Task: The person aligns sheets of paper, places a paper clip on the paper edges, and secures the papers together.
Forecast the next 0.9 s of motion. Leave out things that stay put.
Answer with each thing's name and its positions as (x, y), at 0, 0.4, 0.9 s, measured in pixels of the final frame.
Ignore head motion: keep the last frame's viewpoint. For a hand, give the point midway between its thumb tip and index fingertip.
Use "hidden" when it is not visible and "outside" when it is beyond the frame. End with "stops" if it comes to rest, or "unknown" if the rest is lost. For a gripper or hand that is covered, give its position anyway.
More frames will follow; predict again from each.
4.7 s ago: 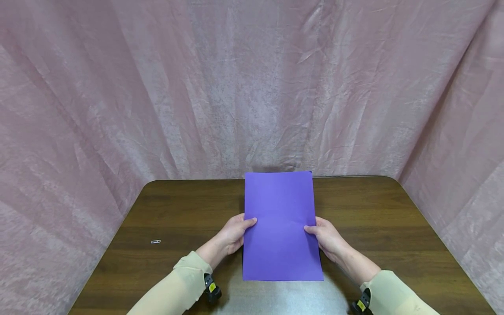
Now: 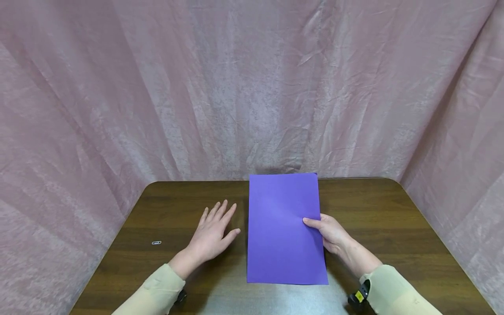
left hand: (236, 216) (226, 221) (202, 226)

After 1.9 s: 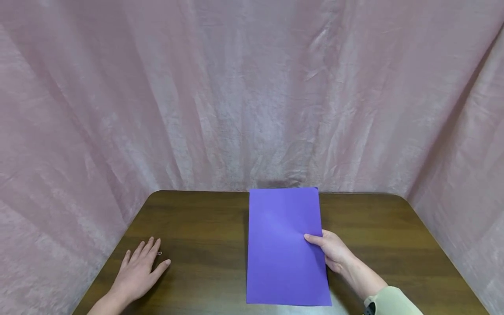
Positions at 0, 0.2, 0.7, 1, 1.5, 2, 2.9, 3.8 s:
left hand: (164, 250) (162, 252) (162, 258) (164, 258) (163, 258) (165, 260) (175, 252) (203, 239)

